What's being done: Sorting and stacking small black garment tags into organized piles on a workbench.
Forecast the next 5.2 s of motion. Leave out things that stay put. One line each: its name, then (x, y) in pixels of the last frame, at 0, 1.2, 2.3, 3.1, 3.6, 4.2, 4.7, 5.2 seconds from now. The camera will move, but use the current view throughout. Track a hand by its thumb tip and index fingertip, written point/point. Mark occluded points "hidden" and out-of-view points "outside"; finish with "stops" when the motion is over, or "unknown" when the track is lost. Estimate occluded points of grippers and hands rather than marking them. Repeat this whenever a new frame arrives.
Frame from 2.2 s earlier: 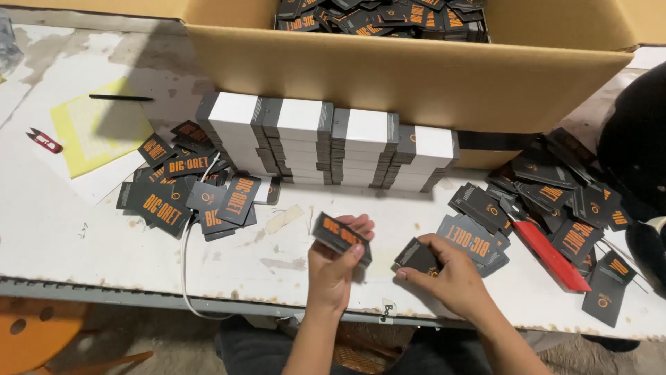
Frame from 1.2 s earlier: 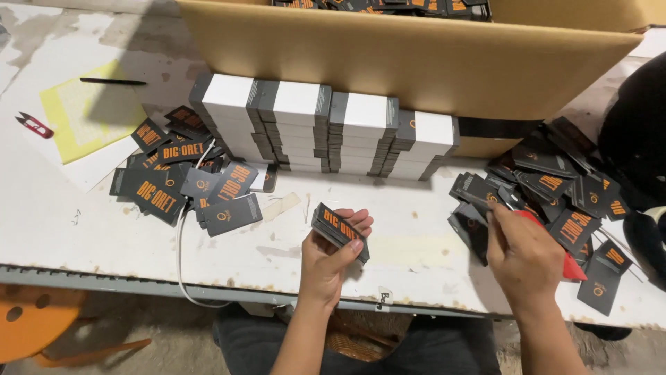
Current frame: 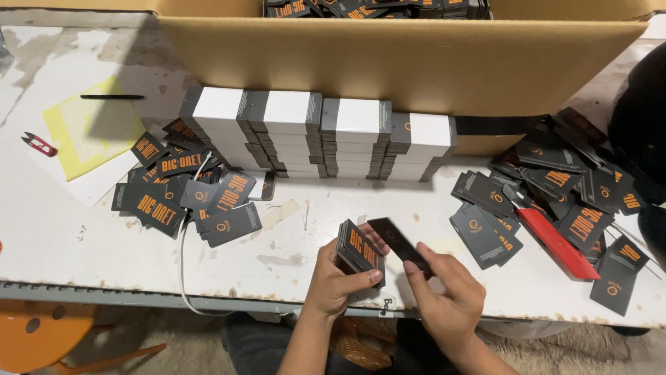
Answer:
stack of black garment tags: (361, 252) (374, 267) (372, 258) stops
black tag with orange logo: (476, 231) (476, 231) (454, 238) (378, 254) (375, 253) stops
left hand: (380, 273)/(375, 232) (390, 281)/(392, 265) (387, 271)/(393, 241) stops
right hand: (410, 265)/(421, 247) (388, 324)/(384, 261) (462, 255)/(456, 242) (399, 273)/(398, 247) (440, 237)/(438, 231) (439, 246)/(440, 222) (433, 251)/(429, 239) (438, 241)/(431, 231)

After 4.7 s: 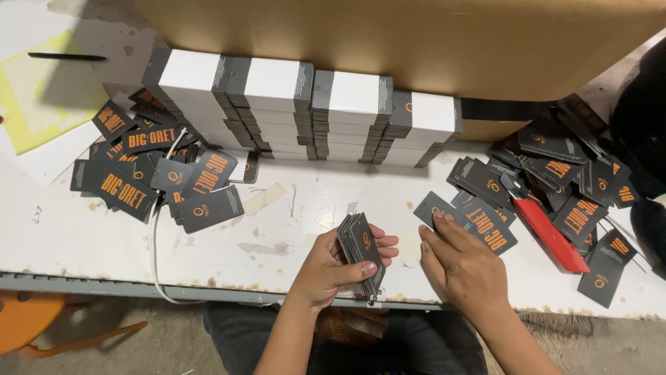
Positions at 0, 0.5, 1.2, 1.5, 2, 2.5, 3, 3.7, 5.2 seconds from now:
stack of black garment tags: (361, 253) (360, 254) (359, 253) (359, 253) (355, 250) (355, 247) (355, 244) (356, 239) (345, 250)
black tag with orange logo: (366, 250) (365, 251) (363, 245) (364, 245) (357, 241) (354, 245) hidden hidden hidden
black tag with orange logo: (437, 211) (437, 211) (431, 206) (430, 206) (429, 207) (436, 206) (207, 202) (228, 201) (228, 201)
black tag with orange logo: hidden hidden hidden hidden hidden hidden (480, 235) (488, 231) (377, 256)
left hand: (376, 266)/(383, 237) (375, 269)/(382, 238) (373, 269)/(382, 238) (373, 267)/(382, 236) (370, 263)/(380, 236) (370, 262)/(375, 232) (378, 246)/(365, 219) (377, 249)/(371, 222) (352, 253)/(370, 230)
right hand: (426, 244)/(423, 231) (432, 233)/(426, 222) (435, 230)/(421, 208) (442, 231)/(421, 216) (435, 232)/(430, 225) (450, 213)/(447, 191) (261, 199)/(268, 152) (487, 232)/(495, 213) (402, 275)/(391, 255)

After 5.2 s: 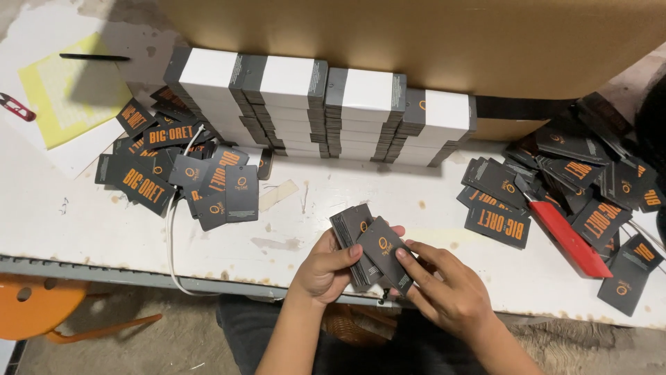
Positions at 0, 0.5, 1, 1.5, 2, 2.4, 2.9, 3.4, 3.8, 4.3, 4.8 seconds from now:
stack of black garment tags: (356, 246) (382, 259) (381, 264) (379, 256) (375, 258) (375, 265) (379, 261) (379, 260) (378, 258) (377, 257) (369, 256)
black tag with orange logo: (497, 224) (497, 224) (497, 224) (500, 227) (418, 270) (390, 269) (388, 260) (389, 260) (388, 256) hidden hidden
black tag with orange logo: hidden hidden hidden hidden hidden hidden hidden (497, 207) (459, 218) (397, 241) (379, 256)
left hand: (363, 249)/(381, 227) (398, 279)/(404, 245) (404, 279)/(400, 256) (396, 272)/(400, 243) (386, 269)/(398, 247) (385, 280)/(401, 252) (391, 277)/(401, 246) (391, 274)/(402, 249) (392, 269)/(400, 241) (391, 269)/(393, 243) (379, 264)/(394, 238)
right hand: (413, 273)/(402, 253) (392, 309)/(402, 236) (381, 300)/(376, 224) (501, 236)/(508, 205) (434, 291)/(426, 284) (390, 313)/(395, 279) (397, 316)/(401, 264) (498, 206)/(491, 194) (477, 224)/(481, 204) (408, 270)/(410, 252) (387, 300)/(388, 271)

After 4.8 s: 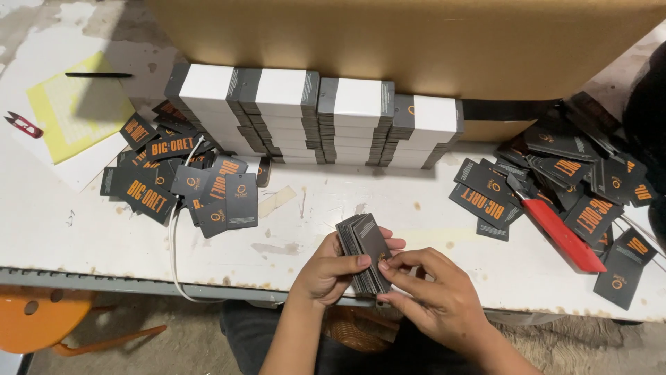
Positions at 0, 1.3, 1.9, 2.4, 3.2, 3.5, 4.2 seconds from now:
stack of black garment tags: (363, 253) (367, 249) (366, 247) (356, 244) (376, 244) (376, 245) (365, 241)
black tag with orange logo: (373, 253) (458, 233) (435, 229) (393, 239) (418, 237) (412, 240) hidden
left hand: (372, 260)/(387, 236) (374, 248)/(372, 229) (372, 246)/(367, 228) (371, 243)/(371, 225) (377, 246)/(373, 238) (382, 245)/(378, 234) (366, 237)/(379, 229)
right hand: (381, 295)/(381, 267) (451, 234)/(444, 212) (446, 246)/(468, 251) (385, 280)/(383, 256) (406, 242)/(415, 216) (400, 246)/(395, 232) (385, 248)/(382, 218)

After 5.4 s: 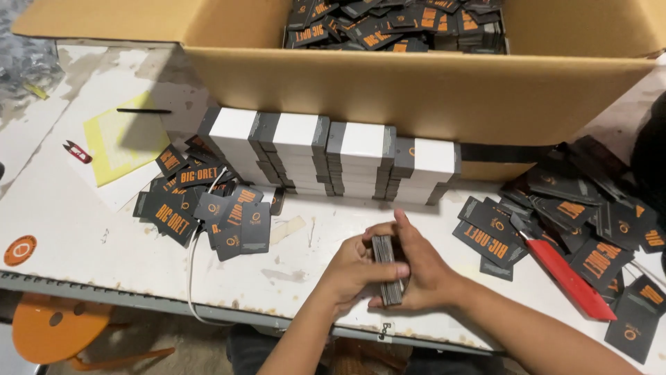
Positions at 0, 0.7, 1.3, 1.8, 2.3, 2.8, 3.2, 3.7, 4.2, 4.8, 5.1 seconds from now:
stack of black garment tags: (387, 270) (408, 242) (407, 239) (407, 237) (406, 237) (404, 233) (403, 235) (400, 231) (401, 230) (403, 231) (390, 215)
handful of black garment tags: (562, 187) (562, 187) (568, 179) (567, 176) (585, 156) (648, 144) (482, 206) (479, 203) stops
black tag with orange logo: hidden hidden hidden hidden hidden hidden hidden (488, 209) (492, 215) (495, 202) (434, 218)
left hand: (404, 274)/(403, 240) (428, 251)/(432, 231) (424, 257)/(433, 238) (423, 252)/(431, 233) (422, 251)/(431, 232) (418, 245)/(427, 227) (423, 240)/(429, 229) (417, 233)/(426, 225) (415, 249)/(425, 221) (420, 255)/(428, 224) (416, 244)/(418, 203)
right hand: (389, 218)/(362, 239) (425, 301)/(399, 205) (541, 211)/(560, 174) (557, 192)/(560, 170) (579, 172)/(600, 168) (648, 136)/(656, 137) (469, 205)/(475, 181) (477, 219)/(501, 188) (491, 217)/(497, 191) (496, 197)/(500, 195) (450, 199)/(448, 182)

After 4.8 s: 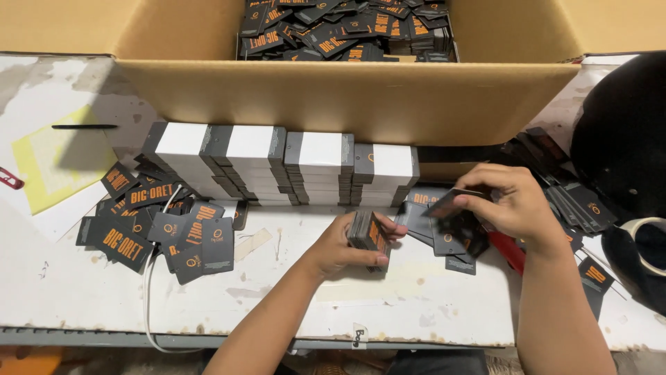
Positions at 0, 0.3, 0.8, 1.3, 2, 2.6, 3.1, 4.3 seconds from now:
stack of black garment tags: (368, 239) (354, 223) (356, 223) (353, 226) (367, 246) (366, 250) (369, 245) (360, 235)
black tag with orange logo: (454, 202) (398, 222) (369, 220) (365, 224) hidden hidden hidden hidden
left hand: (386, 261)/(392, 230) (382, 251)/(380, 209) (373, 242)/(374, 188) (372, 239)/(377, 197) (384, 245)/(389, 228) (389, 250)/(388, 234) (389, 257)/(394, 238) (379, 249)/(390, 225)
right hand: (454, 197)/(458, 196) (412, 202)/(409, 185) (385, 221)/(397, 221) (376, 221)/(380, 226) (364, 276)/(389, 249) (358, 283)/(371, 219) (362, 270)/(375, 209) (450, 192)/(454, 178)

